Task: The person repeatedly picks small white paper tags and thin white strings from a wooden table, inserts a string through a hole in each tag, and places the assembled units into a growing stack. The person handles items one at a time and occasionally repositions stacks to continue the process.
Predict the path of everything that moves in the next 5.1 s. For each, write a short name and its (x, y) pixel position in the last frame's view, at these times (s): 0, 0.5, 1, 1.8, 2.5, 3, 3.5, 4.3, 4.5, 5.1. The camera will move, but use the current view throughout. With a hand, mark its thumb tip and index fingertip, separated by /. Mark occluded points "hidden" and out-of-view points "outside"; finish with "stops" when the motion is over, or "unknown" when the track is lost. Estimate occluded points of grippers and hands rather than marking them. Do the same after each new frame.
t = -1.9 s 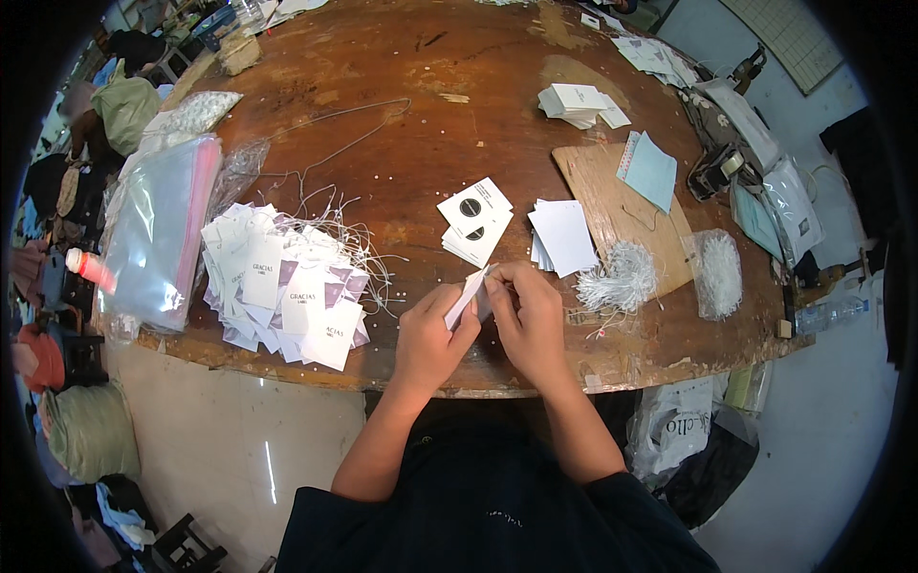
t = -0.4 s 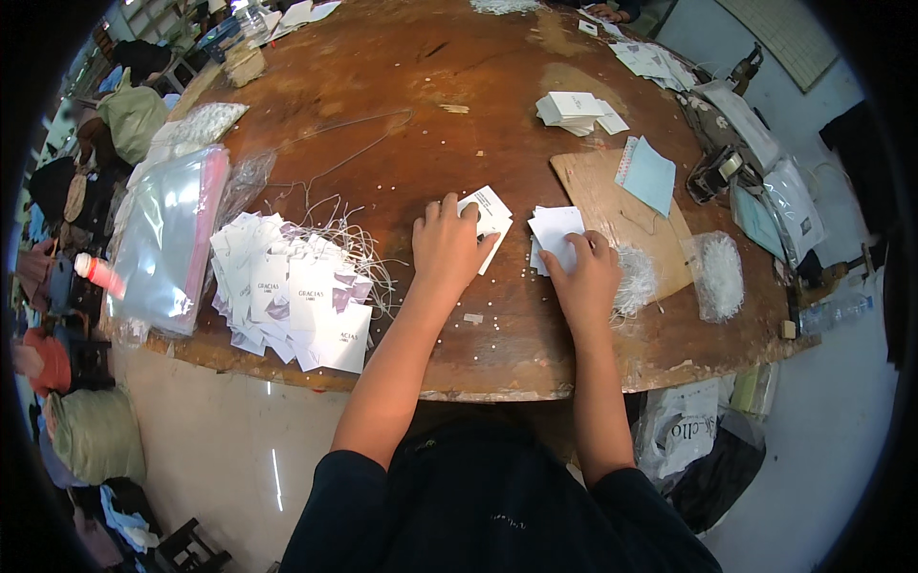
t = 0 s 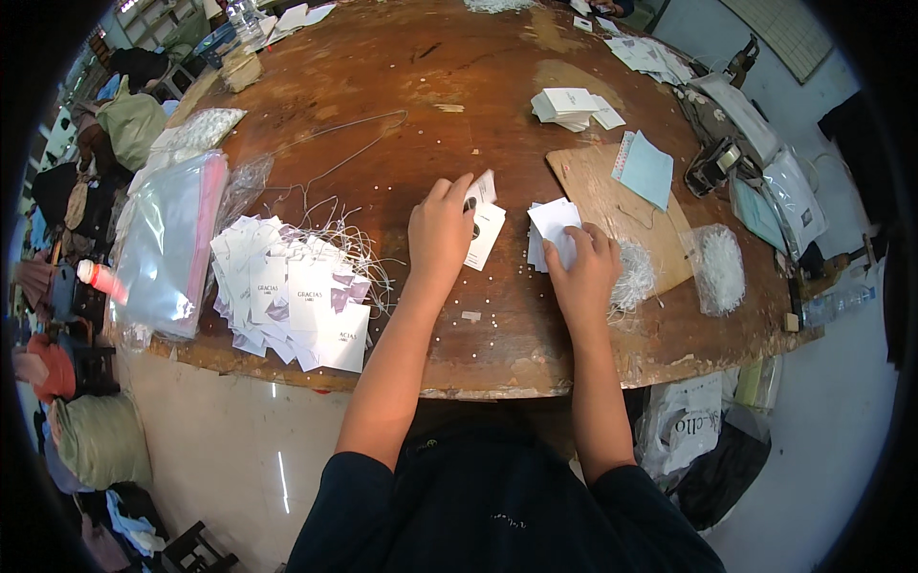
printed tag with black circle: (478, 193) (470, 243) (467, 238) (460, 237) (468, 242) (518, 282) (525, 294) (523, 322) (497, 312) (514, 319)
white-backed purple tag: (555, 229) (517, 230) (480, 258) (481, 264) (485, 272) (511, 322) (507, 332) (494, 353) (474, 346) (485, 353)
thin white string: hidden hidden hidden hidden (675, 269) (536, 270) (546, 281) (537, 282) (521, 300) (528, 284)
left hand: (474, 211)/(463, 188) (463, 252)/(459, 225) (463, 249)/(465, 229) (460, 252)/(456, 229) (463, 258)/(459, 233) (496, 304)/(504, 277) (496, 313)/(511, 282) (490, 335)/(511, 316) (468, 329)/(491, 308) (476, 336)/(495, 320)
right hand: (547, 247)/(568, 232) (510, 267)/(529, 234) (476, 290)/(486, 246) (580, 267)/(601, 248) (699, 244)/(688, 246) (536, 265)/(531, 267) (541, 273)/(526, 275) (567, 254)/(549, 274) (559, 275)/(547, 311) (519, 298)/(499, 290)

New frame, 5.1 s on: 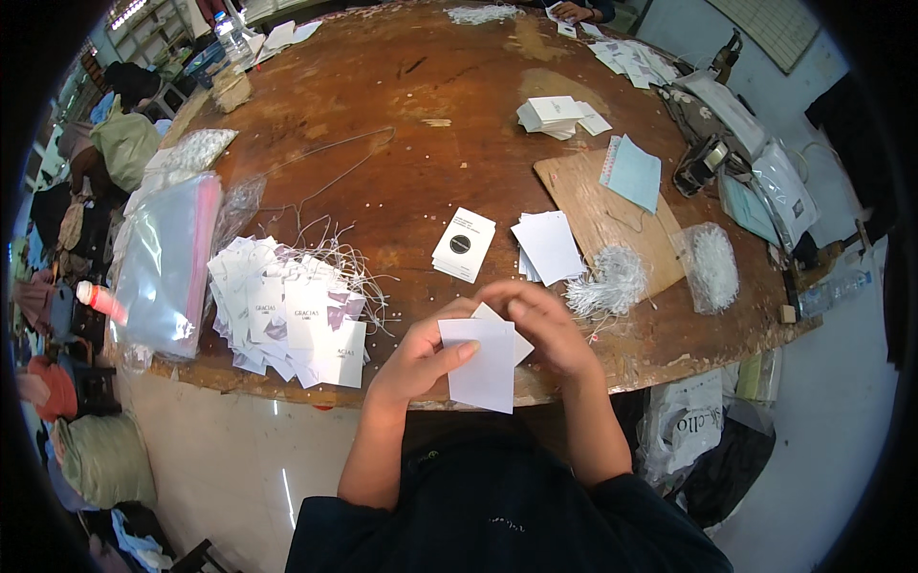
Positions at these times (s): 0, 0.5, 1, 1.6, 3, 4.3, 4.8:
printed tag with black circle: (506, 329) (484, 300) (462, 289) (464, 296) hidden (299, 286) (299, 286)
white-backed purple tag: (479, 364) (473, 335) (469, 324) (462, 314) hidden hidden hidden
thin white string: (519, 294) (523, 282) (485, 288) hidden hidden hidden hidden
printed tag with black circle: (465, 244) (465, 244) (465, 244) (465, 244) (465, 244) (476, 232) (436, 214)
left hand: (470, 347)/(488, 331) (463, 320)/(471, 297) (460, 312)/(458, 292) (459, 328)/(464, 302) (410, 325)/(399, 293) (476, 256)/(447, 221) (437, 230)/(417, 201)
right hand: (511, 309)/(491, 301) (602, 256)/(597, 280) (488, 291)/(487, 291) (480, 288)/(473, 295) (547, 273)/(558, 272) (528, 264)/(552, 243) (535, 262)/(556, 238)

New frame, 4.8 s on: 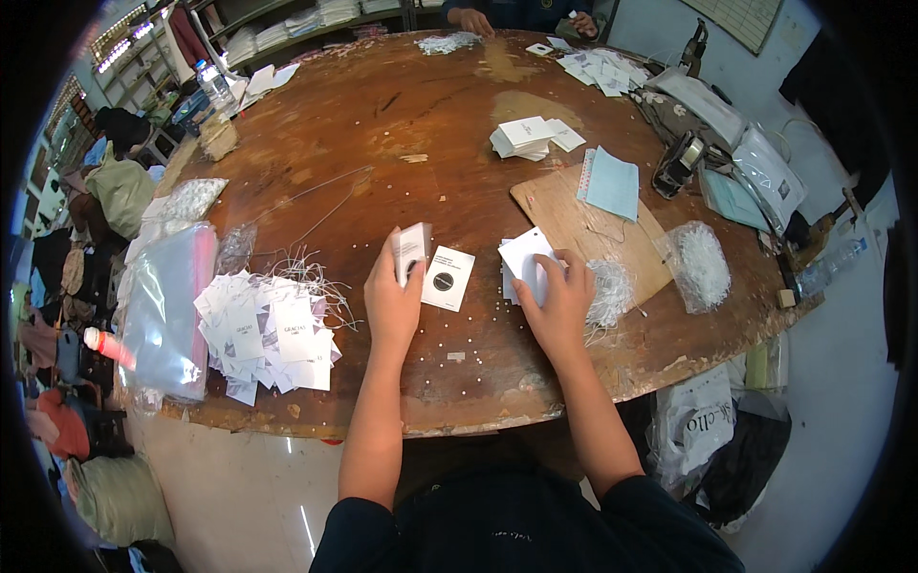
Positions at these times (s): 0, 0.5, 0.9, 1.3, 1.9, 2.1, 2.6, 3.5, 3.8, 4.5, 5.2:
printed tag with black circle: (412, 252) (434, 309) (434, 311) (432, 324) (434, 320) (438, 326) (452, 317) (440, 308) stops
white-backed purple tag: (528, 258) (457, 330) (452, 329) (448, 329) (449, 335) (463, 324) (460, 324) (452, 327) stops
left hand: (422, 264)/(400, 238) (402, 314)/(439, 288) (430, 331)/(448, 302) (412, 326)/(449, 299) (402, 321)/(464, 299) (426, 329)/(461, 307) (431, 323)/(448, 304) (424, 328)/(451, 306) (431, 328)/(450, 305) (440, 327)/(450, 307) (439, 327)/(445, 309)
right hand: (519, 285)/(538, 259) (449, 364)/(460, 320) (445, 368)/(451, 325) (443, 371)/(448, 329) (445, 375)/(451, 333) (454, 364)/(465, 324) (456, 362)/(464, 323) (452, 369)/(454, 331) stops

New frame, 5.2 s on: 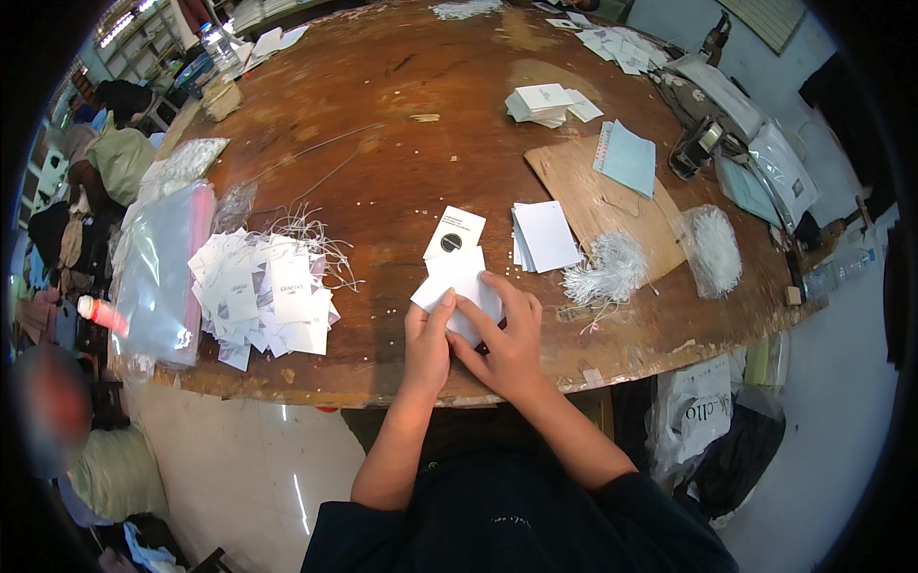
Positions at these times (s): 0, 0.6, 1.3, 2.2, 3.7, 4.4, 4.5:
printed tag with black circle: (443, 269) (414, 286) (494, 324) (470, 322) (447, 336) (328, 321) (328, 321)
white-backed purple tag: (459, 292) (434, 312) (484, 357) (461, 356) (415, 338) hidden hidden
thin white string: hidden (641, 274) (502, 302) (531, 287) (474, 316) hidden hidden
left hand: (445, 291)/(451, 273) (414, 307)/(414, 288) (465, 344)/(479, 326) (450, 344)/(460, 319) (444, 360)/(453, 355) (472, 255)/(443, 230) (472, 255)/(443, 230)
right hand: (457, 336)/(461, 297) (649, 265)/(647, 266) (510, 295)/(504, 300) (547, 274)/(541, 282) (470, 302)/(474, 313) (536, 265)/(558, 244) (536, 265)/(558, 244)

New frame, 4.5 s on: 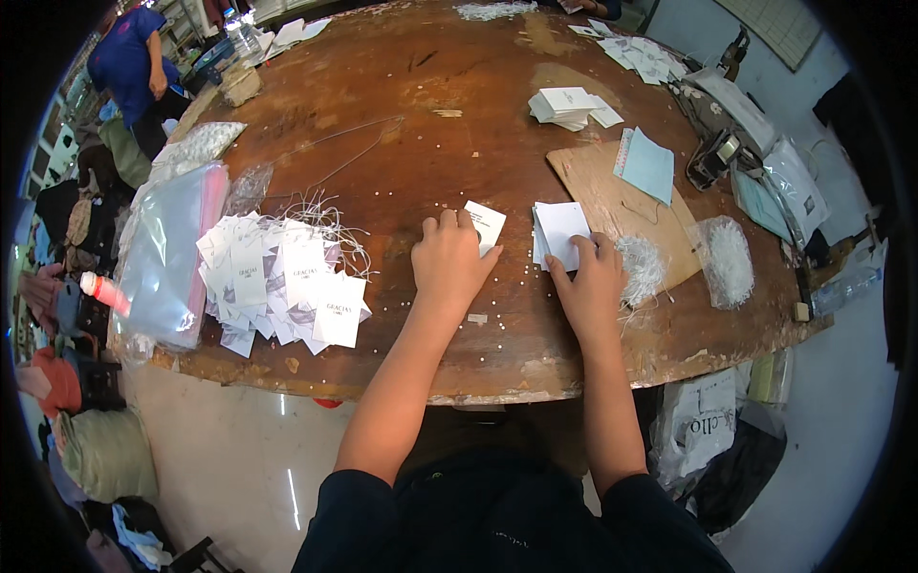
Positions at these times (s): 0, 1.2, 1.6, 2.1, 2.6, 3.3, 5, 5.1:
printed tag with black circle: (483, 226) (487, 220) (499, 233) (524, 240) (515, 238) (491, 234) (529, 312) (526, 311)
white-backed purple tag: (564, 231) (561, 226) (564, 221) (526, 270) (520, 267) (503, 266) (509, 342) (507, 341)
left hand: (489, 248)/(462, 220) (488, 236)/(467, 195) (492, 232)/(491, 215) (490, 254)/(517, 241) (502, 259)/(507, 238) (485, 257)/(475, 232) (497, 325)/(502, 294) (496, 327)/(503, 297)
right hand: (554, 261)/(577, 242) (551, 255)/(572, 236) (549, 256)/(572, 231) (513, 319)/(527, 278) (509, 320)/(522, 278) (616, 284)/(635, 264) (563, 275)/(558, 289) (566, 271)/(561, 288)

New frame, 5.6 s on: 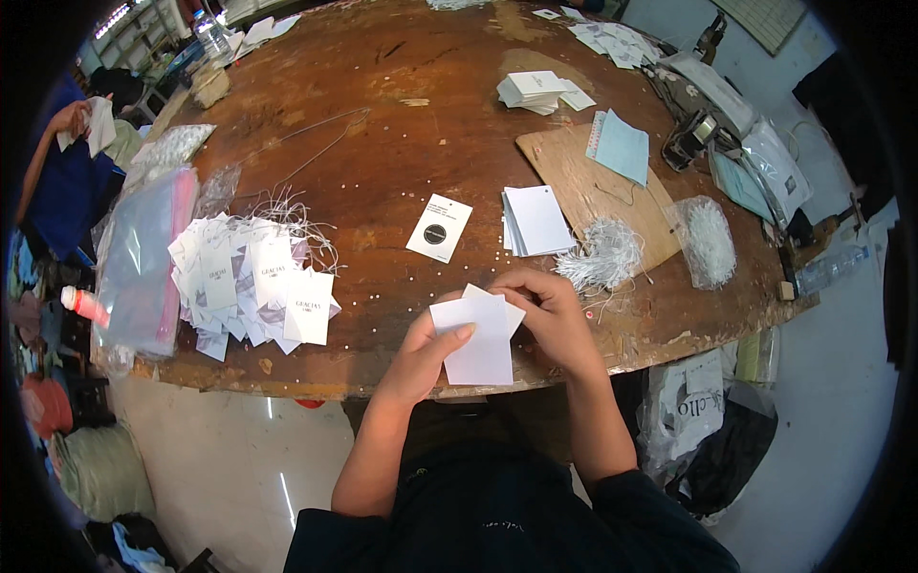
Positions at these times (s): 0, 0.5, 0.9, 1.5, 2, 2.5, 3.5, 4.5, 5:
printed tag with black circle: (496, 307) (476, 293) (456, 284) (457, 288) (471, 301) (412, 292) (295, 283) stops
white-backed purple tag: (475, 340) (459, 328) (461, 322) (458, 321) (470, 333) (382, 308) hidden hidden hidden
thin white string: (505, 289) (547, 278) (494, 284) hidden hidden (478, 264) hidden hidden hidden
printed tag with black circle: (439, 228) (439, 228) (439, 228) (439, 228) (439, 228) (439, 228) (454, 222) (438, 245) (431, 248)
white-backed purple tag: (539, 219) (539, 219) (539, 219) (539, 219) (539, 219) (539, 219) (535, 211) (455, 275) (452, 275)
left hand: (465, 324)/(478, 295) (451, 314)/(454, 286) (453, 310)/(448, 280) (453, 315)/(450, 283) (470, 337)/(484, 310) (414, 321)/(427, 299) (452, 239)/(427, 198) (431, 271)/(426, 250) (432, 273)/(421, 251)
right hand: (495, 297)/(488, 296) (607, 244)/(600, 261) (493, 287)/(491, 280) (484, 292)/(490, 288) (488, 296)/(484, 293) (544, 225)/(536, 246) (529, 245)/(553, 227) (459, 328)/(464, 285) (459, 330)/(463, 286)

